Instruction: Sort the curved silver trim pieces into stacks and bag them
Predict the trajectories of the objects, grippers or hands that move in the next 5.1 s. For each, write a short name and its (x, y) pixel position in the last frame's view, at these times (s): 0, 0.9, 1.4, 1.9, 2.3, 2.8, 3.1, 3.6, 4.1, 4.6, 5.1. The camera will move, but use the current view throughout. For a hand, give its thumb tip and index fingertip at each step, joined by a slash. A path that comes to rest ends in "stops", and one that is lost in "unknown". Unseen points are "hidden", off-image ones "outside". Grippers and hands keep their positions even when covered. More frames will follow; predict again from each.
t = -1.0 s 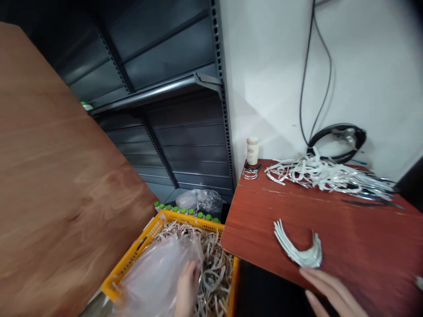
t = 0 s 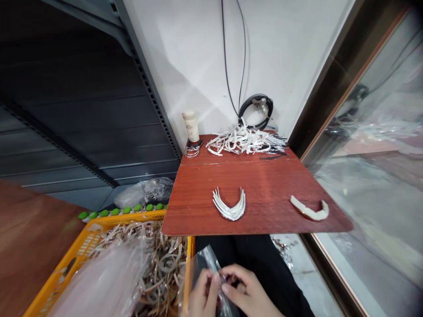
clear plastic bag: (205, 275) (208, 283) (203, 270) (200, 268) (198, 266) (203, 263) (203, 264) (180, 282) (188, 279) outside outside
stack of curved silver trim pieces: (231, 213) (231, 213) (231, 213) (231, 213) (227, 220) (225, 245) (231, 285) (214, 271) (223, 287) outside outside
right hand: (223, 289)/(217, 277) (231, 284)/(230, 293) (227, 278)/(228, 289) (234, 223)/(231, 207) (228, 227)/(229, 222) (229, 261)/(229, 252) (242, 313)/(242, 296) (215, 296)/(210, 282) (216, 279)/(219, 284) outside outside

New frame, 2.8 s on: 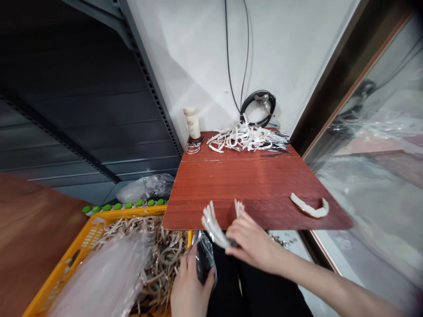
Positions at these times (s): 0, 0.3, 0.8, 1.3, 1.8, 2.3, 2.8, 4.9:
clear plastic bag: (202, 255) (202, 256) (180, 272) (187, 270) outside outside outside outside
stack of curved silver trim pieces: (223, 239) (229, 277) (213, 264) (221, 279) outside outside outside outside
left hand: (206, 267)/(197, 244) (202, 275)/(202, 247) (202, 283)/(205, 259) (205, 286)/(211, 263) outside/(154, 314) outside outside outside
right hand: (227, 254)/(228, 245) (239, 302)/(240, 286) (213, 286)/(208, 273) (214, 270)/(218, 275) outside outside outside unknown

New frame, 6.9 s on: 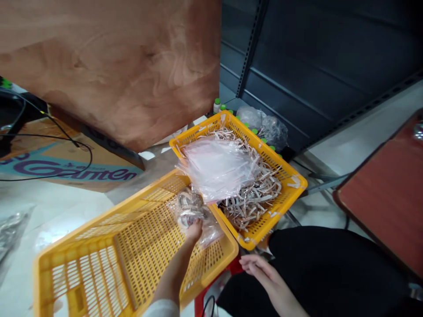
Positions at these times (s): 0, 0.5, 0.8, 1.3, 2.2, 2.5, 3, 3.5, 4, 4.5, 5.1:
clear plastic bag: (190, 217) (172, 205) (187, 215) (191, 221) (197, 222) (197, 222) (181, 217) (188, 209) (192, 221) (191, 219) (170, 205)
stack of curved silver trim pieces: (190, 218) (171, 205) (187, 215) (191, 221) (197, 222) (197, 222) (181, 219) (188, 209) (192, 221) (191, 220) (170, 205)
left hand: (205, 228)/(202, 222) (174, 215)/(169, 211) (200, 227)/(197, 222) (208, 231)/(206, 224) (216, 235)/(214, 229) (220, 232)/(217, 227) (177, 215)/(173, 214) (199, 221)/(196, 217) (208, 235)/(206, 229) (206, 234)/(203, 229) (166, 207)/(162, 206)

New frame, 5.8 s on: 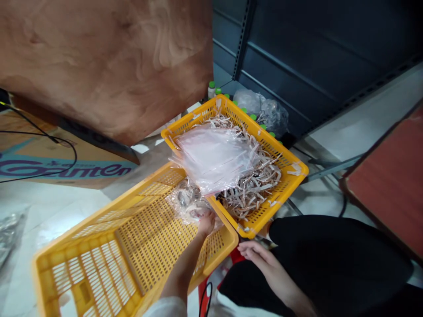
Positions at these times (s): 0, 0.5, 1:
left hand: (218, 220)/(216, 214) (217, 221)/(215, 214) (192, 208)/(188, 206)

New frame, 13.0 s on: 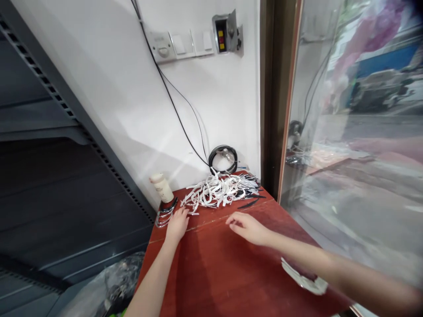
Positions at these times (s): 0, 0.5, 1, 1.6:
thin curved silver trim piece: (189, 212) (204, 223) (187, 228) outside
left hand: (192, 216)/(190, 211) (200, 229)/(203, 224) (172, 264)/(174, 253) outside/(220, 311)
right hand: (233, 227)/(227, 227) (214, 228)/(209, 224) (189, 231)/(190, 228) outside

